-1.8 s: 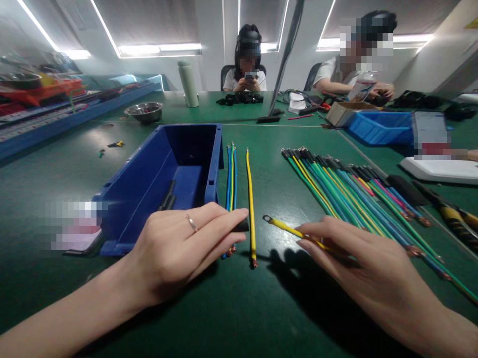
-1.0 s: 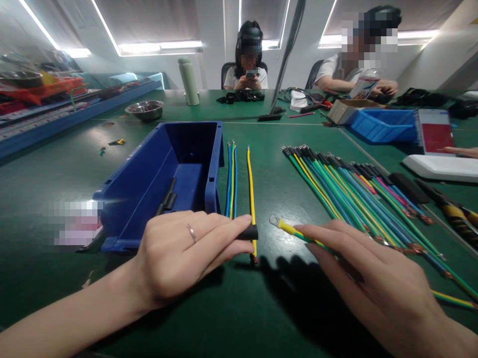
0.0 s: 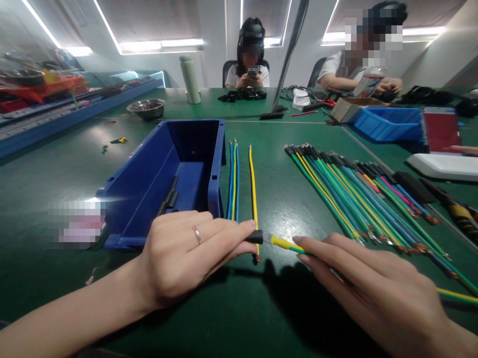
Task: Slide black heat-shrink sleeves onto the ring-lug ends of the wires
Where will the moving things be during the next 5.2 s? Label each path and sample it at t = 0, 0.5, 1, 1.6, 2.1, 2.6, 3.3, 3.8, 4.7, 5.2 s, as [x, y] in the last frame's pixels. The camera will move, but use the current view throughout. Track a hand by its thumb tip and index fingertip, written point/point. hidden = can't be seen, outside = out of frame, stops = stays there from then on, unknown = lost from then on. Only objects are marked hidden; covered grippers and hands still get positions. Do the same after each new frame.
yellow-green wire with ring lug: [329, 259] [329, 264] [328, 265] [331, 256] [332, 257] [332, 266] [333, 270] [333, 271] [336, 275] [336, 274]
black heat-shrink sleeve: [254, 237] [258, 244] [261, 250] [263, 235] [265, 237] [272, 250] [274, 258] [274, 260] [278, 265] [276, 264]
left hand: [252, 243]/[251, 229] [254, 246]/[257, 233] [258, 255]/[258, 237] [243, 234]/[244, 220] [249, 232]/[251, 224] [256, 243]/[258, 237] [260, 254]/[258, 246] [259, 251]/[261, 246] [265, 259]/[255, 250] [266, 265]/[256, 251]
right hand: [321, 255]/[294, 251] [315, 261]/[294, 250] [331, 266]/[293, 250] [325, 247]/[295, 247] [323, 246]/[297, 244] [315, 257]/[293, 251] [317, 263]/[291, 257] [311, 264]/[292, 266] [313, 264]/[287, 264] [313, 261]/[284, 264]

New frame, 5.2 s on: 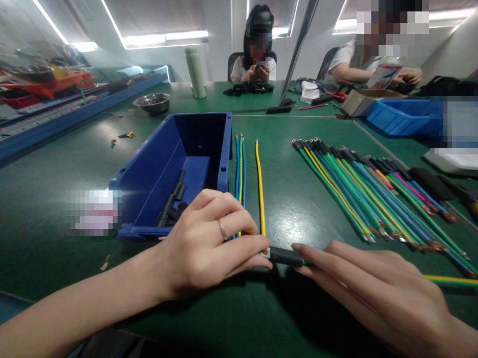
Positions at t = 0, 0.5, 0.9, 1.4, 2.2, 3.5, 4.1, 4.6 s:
yellow-green wire with ring lug: hidden hidden hidden hidden hidden [345, 249] [351, 258] [369, 257]
black heat-shrink sleeve: hidden [291, 247] [290, 244] [289, 245] [290, 250] [276, 226] [283, 226] [289, 218]
left hand: [276, 256]/[265, 243] [266, 235]/[267, 238] [266, 234]/[267, 234] [268, 242]/[267, 239] [269, 242]/[267, 241] [243, 213]/[251, 220] [246, 218]/[253, 222] [192, 171]/[208, 156]
right hand: [322, 255]/[293, 257] [322, 242]/[307, 247] [318, 248]/[306, 244] [319, 246]/[299, 242] [322, 246]/[301, 244] [310, 242]/[298, 238] [299, 237]/[302, 253] [306, 232]/[309, 242]

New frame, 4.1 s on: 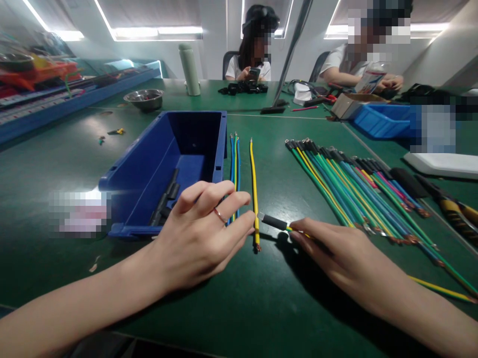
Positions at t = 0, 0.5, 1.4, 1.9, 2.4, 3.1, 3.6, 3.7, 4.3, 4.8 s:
yellow-green wire with ring lug: [336, 251] [352, 248] [328, 222] [304, 191] [305, 181] [306, 175] stops
black heat-shrink sleeve: [275, 223] [281, 215] [276, 162] [278, 148] [287, 144] stops
left hand: [240, 216]/[246, 220] [187, 169]/[203, 155] unknown
right hand: [290, 234]/[293, 249] [296, 229]/[299, 239] [277, 184]/[283, 173] [276, 165]/[282, 153] [286, 161]/[291, 149] [297, 203]/[296, 200] [302, 203]/[305, 203] [303, 202]/[307, 202] [294, 206]/[294, 205] [262, 253]/[250, 231]

